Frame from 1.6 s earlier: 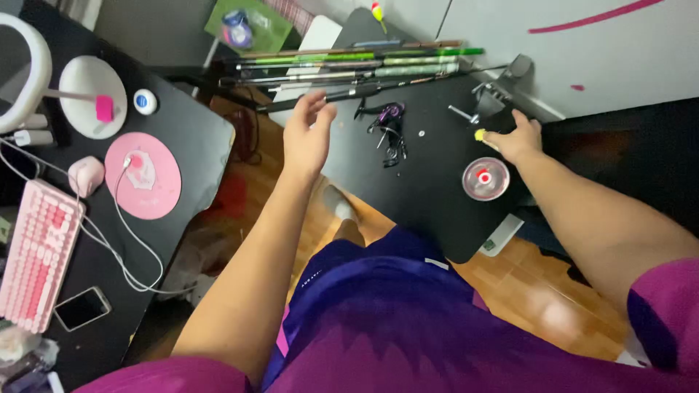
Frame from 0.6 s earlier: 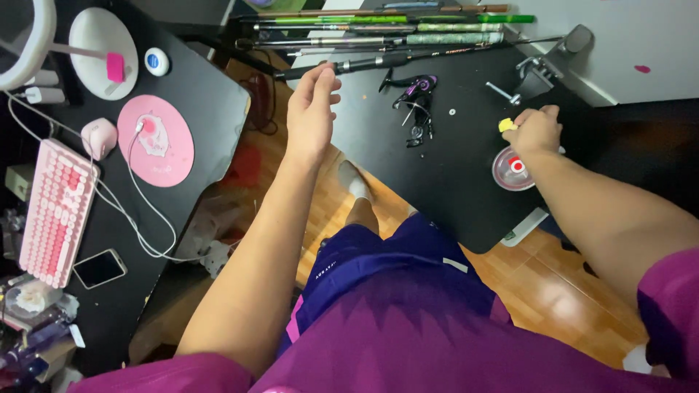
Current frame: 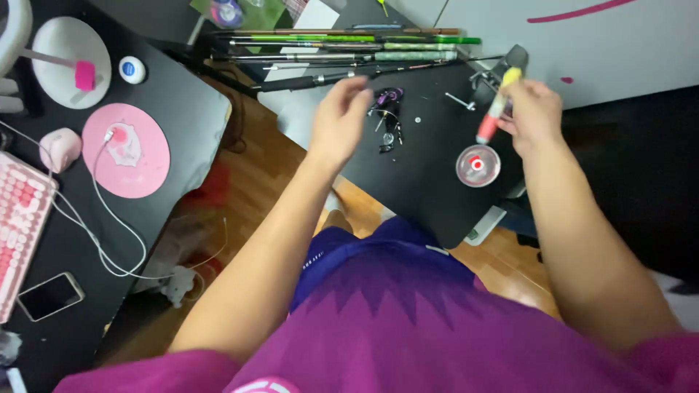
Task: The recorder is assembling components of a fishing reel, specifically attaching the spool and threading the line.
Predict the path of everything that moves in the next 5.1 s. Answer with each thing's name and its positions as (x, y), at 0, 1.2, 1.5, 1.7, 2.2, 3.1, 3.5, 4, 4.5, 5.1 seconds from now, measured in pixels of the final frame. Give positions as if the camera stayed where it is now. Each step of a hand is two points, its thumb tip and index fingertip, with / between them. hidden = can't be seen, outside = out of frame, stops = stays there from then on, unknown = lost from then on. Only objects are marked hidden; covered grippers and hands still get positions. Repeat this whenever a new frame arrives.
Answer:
yellow and coral multicolor pen: (498, 105) (357, 12) (358, 11) (362, 36) (363, 112) (376, 85) (359, 94) (349, 100) (310, 92) (349, 40)
purple and black reel spool: hidden (400, 37) (400, 46) (404, 52) (396, 82) (399, 94) (422, 37) (408, 74) (391, 101) (393, 29)
left hand: (367, 94)/(364, 79) (359, 44)/outside (361, 45)/outside (364, 60)/(370, 23) (369, 83)/(380, 91) (378, 108)/(365, 83) (373, 118)/(362, 105) (370, 93)/(361, 113) (361, 28)/(353, 44) (376, 54)/(386, 64)
right hand: (501, 91)/(507, 86) (421, 24)/(406, 5) (419, 25)/(390, 25) (434, 16)/(400, 38) (430, 43)/(392, 55) (403, 62)/(389, 74) outside/(419, 38) (427, 25)/(395, 79) (396, 65)/(390, 80) outside

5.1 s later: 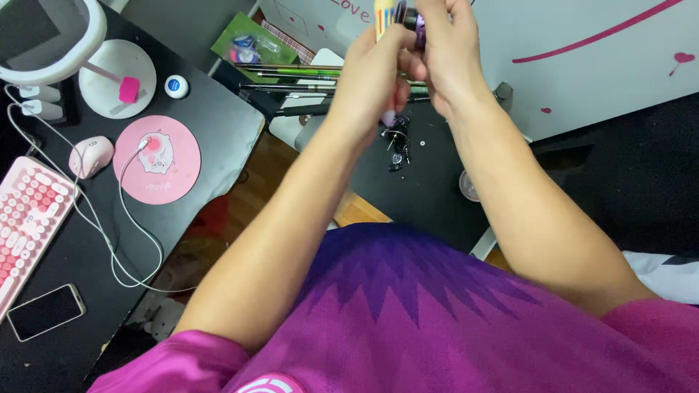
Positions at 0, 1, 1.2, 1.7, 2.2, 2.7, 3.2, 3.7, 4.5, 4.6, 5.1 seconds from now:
yellow and coral multicolor pen: (383, 22) (381, 10) (380, 13) (406, 22) (382, 105) (381, 71) (422, 58) (432, 94) (464, 102) (466, 110) (520, 89)
purple and black reel spool: (412, 24) (404, 109) (423, 83) (445, 45) (467, 6) (469, 18) (452, 34) (433, 69) (416, 40) (404, 33) (411, 111)
left hand: (405, 31)/(410, 43) (411, 23)/(392, 39) (403, 29)/(381, 44) (440, 21)/(430, 33) (401, 63)/(408, 82) (374, 30)/(387, 47) (428, 31)/(426, 56) (436, 41)/(446, 49) (383, 29)/(409, 55) (368, 11)/(399, 47) (419, 81)/(415, 82)
right hand: outside/(424, 3) (400, 75)/(397, 89) (424, 47)/(424, 66) (449, 4)/(439, 22) outside outside/(465, 9) (489, 4)/(466, 21) (449, 31)/(444, 44) (504, 37)/(481, 64) (502, 39)/(483, 68) (516, 17)/(515, 42)

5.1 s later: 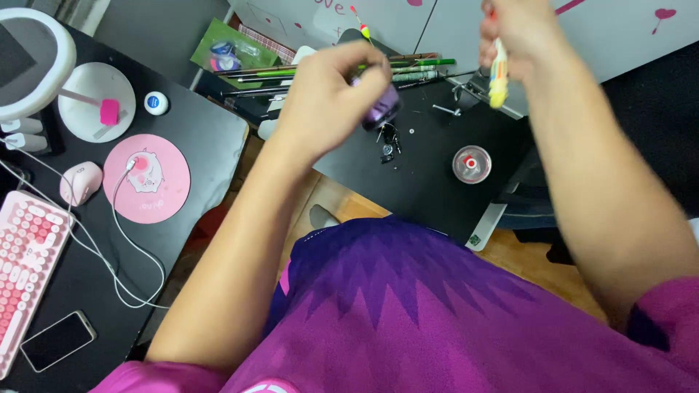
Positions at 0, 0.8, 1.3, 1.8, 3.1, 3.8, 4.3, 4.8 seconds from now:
yellow and coral multicolor pen: (499, 63) (424, 148) (456, 106) (408, 145) (394, 157) (411, 148) (393, 148) (410, 153)
purple and black reel spool: (379, 104) (378, 11) (403, 119) (393, 71) (388, 88) (373, 97) (364, 102) (364, 103)
left hand: (381, 72)/(380, 73) outside/(358, 26) (392, 94)/(387, 105) (370, 56)/(389, 87) (367, 74)/(386, 101) (391, 119)/(379, 128) (347, 86)/(362, 114) (337, 66)/(360, 96)
right hand: outside/(489, 15) (396, 115)/(412, 105) (429, 61)/(447, 55) (415, 97)/(424, 109) (386, 129)/(399, 129) (398, 113)/(402, 127) (382, 124)/(391, 128) (386, 133)/(398, 137)

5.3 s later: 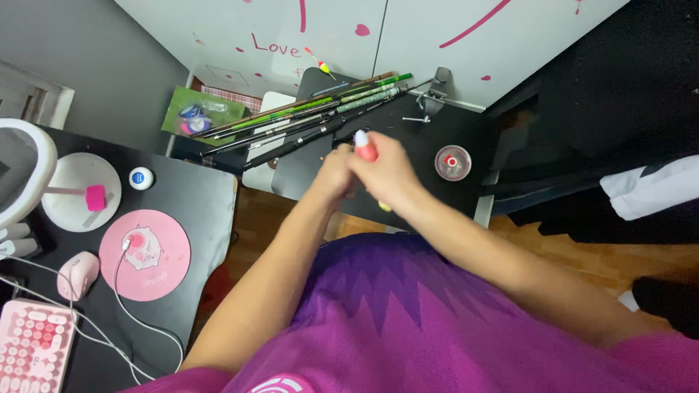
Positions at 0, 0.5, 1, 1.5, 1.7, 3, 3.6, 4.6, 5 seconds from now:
yellow and coral multicolor pen: (369, 156) (383, 175) (424, 167) (429, 111) (386, 143) (400, 146) (398, 155) (390, 157) (409, 171)
purple and black reel spool: (341, 137) (339, 132) (303, 139) (370, 180) (370, 177) (371, 154) (374, 134) (375, 143) (374, 149)
left hand: (360, 153)/(364, 164) (317, 121)/(340, 138) (295, 123)/(308, 141) (362, 159)/(359, 171) (377, 145)/(374, 156) (374, 140)/(373, 162) (361, 129)/(369, 144) (374, 127)/(383, 153) (371, 120)/(384, 147)
right hand: (346, 159)/(355, 159) (366, 155)/(373, 154) (411, 143)/(423, 147) (401, 99)/(425, 94) (357, 146)/(375, 141) (377, 148)/(379, 152) (372, 157)/(379, 156) (375, 161)/(388, 159) (381, 155)/(391, 156)

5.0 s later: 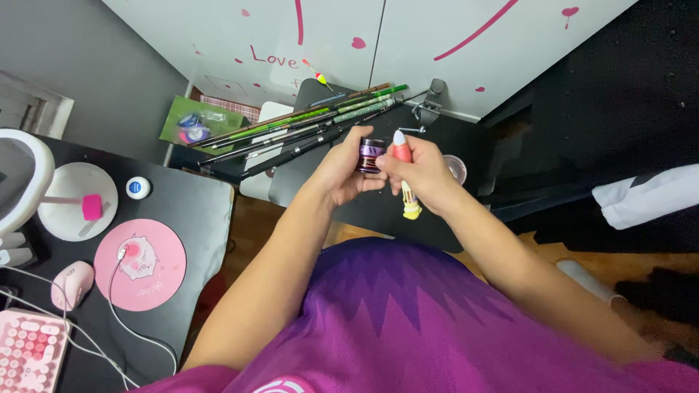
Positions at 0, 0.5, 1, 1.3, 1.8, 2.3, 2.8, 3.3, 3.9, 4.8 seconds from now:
yellow and coral multicolor pen: (406, 177) (411, 171) (394, 169) (365, 169) (349, 181) (341, 182) (338, 190) (353, 191) (385, 189) (403, 196)
purple and black reel spool: (371, 155) (371, 164) (362, 169) (324, 177) (311, 208) (304, 206) (304, 197) (327, 194) (343, 193) (362, 193)
left hand: (368, 126)/(382, 153) (373, 132)/(386, 156) (366, 142)/(377, 159) (308, 156)/(328, 163) (295, 195)/(304, 196) (293, 188)/(305, 189) (293, 170)/(318, 185) (320, 170)/(337, 181) (342, 172)/(344, 184) (360, 165)/(367, 176)
right hand: (378, 161)/(388, 163) (386, 159)/(402, 159) (366, 168)/(380, 167) (345, 180)/(358, 174) (329, 194)/(334, 182) (316, 191)/(326, 180) (312, 182)/(328, 181) (329, 172)/(335, 184) (357, 169)/(367, 176) (377, 174)/(385, 184)

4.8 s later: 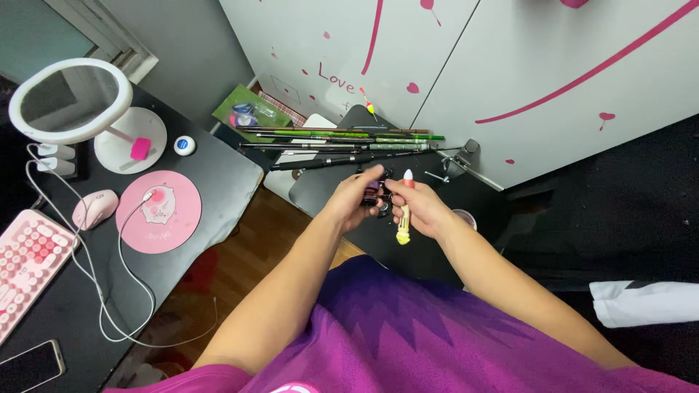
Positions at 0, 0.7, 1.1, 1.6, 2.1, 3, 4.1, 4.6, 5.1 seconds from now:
yellow and coral multicolor pen: (405, 207) (410, 210) (412, 212) (417, 219) (413, 223) (402, 176) (443, 206) (446, 207) (450, 203)
purple and black reel spool: (371, 193) (364, 193) (367, 193) (374, 201) (383, 199) (380, 191) (367, 192) (363, 188) (357, 176)
left hand: (378, 168)/(381, 180) (379, 178)/(374, 183) (371, 178)/(375, 183) (374, 183)/(376, 181) (382, 180)/(384, 178) (365, 157)/(383, 180) (374, 171)/(376, 182) (369, 165)/(366, 181) (350, 154)/(363, 171)
right hand: (389, 182)/(393, 192) (392, 182)/(402, 193) (395, 184)/(402, 193) (401, 191)/(407, 199) (398, 192)/(400, 202) (386, 166)/(396, 187) (428, 177)/(438, 187) (430, 181)/(439, 189) (434, 182)/(446, 190)

